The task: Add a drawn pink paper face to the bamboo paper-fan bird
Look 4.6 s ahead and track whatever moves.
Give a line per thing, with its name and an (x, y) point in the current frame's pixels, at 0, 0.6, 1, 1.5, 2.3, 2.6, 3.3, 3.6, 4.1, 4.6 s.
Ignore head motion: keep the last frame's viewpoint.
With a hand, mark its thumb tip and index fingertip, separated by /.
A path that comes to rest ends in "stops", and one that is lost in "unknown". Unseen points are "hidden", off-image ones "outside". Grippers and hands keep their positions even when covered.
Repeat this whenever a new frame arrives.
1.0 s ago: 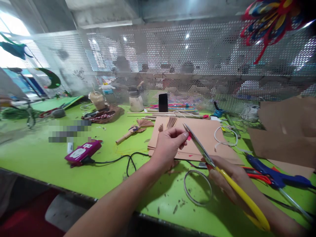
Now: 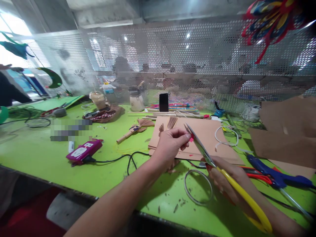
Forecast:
scissors with red and yellow handles: (217, 168) (219, 151) (225, 152) (262, 164) stops
pink paper circle: (191, 140) (188, 136) (179, 128) (195, 143) (200, 148) stops
left hand: (194, 135)/(192, 139) (192, 134)/(191, 130) (181, 127)/(178, 126) (200, 143)/(194, 139) (203, 149)/(199, 145) (203, 150)/(199, 145) (203, 149)/(200, 145) (204, 150)/(201, 146) (204, 147)/(199, 143) (207, 152)/(203, 149)
right hand: (208, 168)/(202, 163) (215, 154)/(215, 149) (224, 153)/(222, 148) (200, 142)/(195, 147) (204, 151)/(201, 154) (203, 152)/(199, 154) (203, 152)/(198, 154) (203, 152)/(200, 155) stops

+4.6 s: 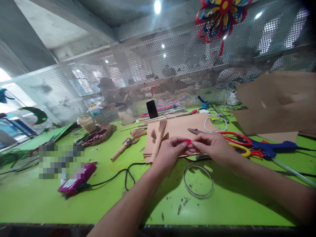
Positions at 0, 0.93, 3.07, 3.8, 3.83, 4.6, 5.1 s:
scissors with red and yellow handles: (224, 137) (224, 137) hidden (219, 156) (219, 156) (220, 147) (220, 143)
pink paper circle: (188, 142) (187, 146) (192, 147) (193, 147) (192, 147) (191, 144) (192, 143)
left hand: (193, 144)/(191, 143) (194, 150)/(188, 135) (194, 142)/(193, 148) (195, 142)/(195, 149) (195, 142)/(195, 150) (194, 141)/(194, 148) (193, 142)/(193, 144)

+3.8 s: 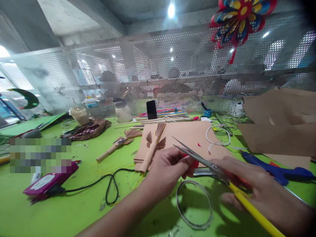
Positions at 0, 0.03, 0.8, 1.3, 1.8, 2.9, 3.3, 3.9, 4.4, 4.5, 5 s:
scissors with red and yellow handles: (228, 181) (227, 181) (224, 165) (223, 158) (225, 154) stops
pink paper circle: (195, 163) (194, 163) (192, 160) (193, 157) (198, 164) (202, 167) (203, 167) (203, 169) (203, 170) (203, 170) (205, 173)
left hand: (198, 158)/(196, 166) (199, 158)/(197, 167) (198, 156)/(196, 164) (195, 156)/(194, 159) (203, 163)/(198, 164) (199, 162)/(203, 167) (198, 162)/(200, 168) (200, 163)/(204, 171) (204, 169)/(206, 172) (204, 168)/(206, 171) (201, 167)/(203, 172)

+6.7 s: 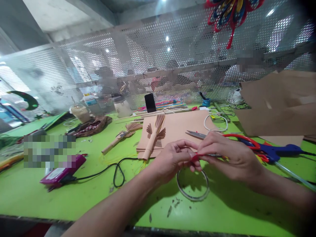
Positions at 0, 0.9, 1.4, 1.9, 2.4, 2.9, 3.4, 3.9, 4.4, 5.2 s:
pink paper circle: (196, 158) (197, 152) (196, 151) (198, 148) (197, 145) (197, 139) (198, 140) (195, 139) (199, 140) (195, 150)
plain bamboo paper-fan bird: (154, 137) (154, 137) (154, 137) (155, 136) (154, 114) (186, 122) (192, 126) (192, 127) (168, 128) hidden
left hand: (200, 157)/(201, 151) (200, 152)/(196, 157) (151, 124)/(150, 125) (152, 141)/(151, 140) (156, 127)/(154, 128) (193, 141)/(188, 138) (197, 150)/(198, 143) (197, 143)/(198, 146) (174, 137)/(173, 134) unknown
right hand: (204, 157)/(196, 157) (198, 147)/(204, 159) (196, 150)/(200, 159) (197, 147)/(199, 155) (198, 143)/(201, 153) (200, 136)/(200, 147) (200, 138)/(199, 150) (199, 142)/(197, 147) (203, 142)/(204, 150) (199, 151)/(201, 157)

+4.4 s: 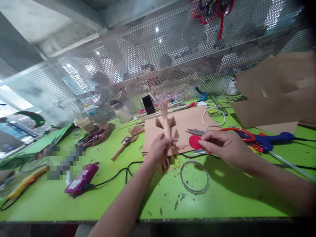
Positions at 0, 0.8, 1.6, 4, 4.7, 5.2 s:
pink paper circle: (196, 142) (194, 150) (195, 147) (182, 139) stops
plain bamboo paper-fan bird: (167, 132) hidden (152, 134) stops
small blue paint jar: (203, 97) (203, 97) (203, 97) (203, 97) (208, 100) (214, 103)
black marker with blue tip: (198, 91) (198, 91) (198, 91) (198, 91) (205, 91) (212, 92)
right hand: (199, 143)/(201, 149) (197, 151)/(200, 156) (198, 148)/(201, 153) (201, 109)/(202, 108) unknown

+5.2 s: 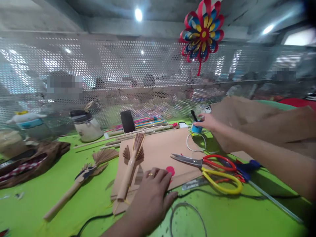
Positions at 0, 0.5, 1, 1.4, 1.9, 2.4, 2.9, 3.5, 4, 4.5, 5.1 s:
small blue paint jar: (197, 128) (202, 141) stops
black marker with blue tip: (195, 117) (199, 132) (199, 131) (207, 126) (214, 125) (213, 128) (185, 150) (184, 150) (182, 152) (181, 155) (179, 156)
right hand: (196, 120)/(197, 117) (200, 136)/(200, 132) (196, 130)/(196, 127) (205, 122)/(211, 127) (216, 117)/(220, 123) (217, 121)/(219, 125) (188, 142)/(190, 146) (188, 142)/(187, 146) (185, 146)/(186, 150) (185, 152)/(184, 154) (182, 154)/(182, 156)

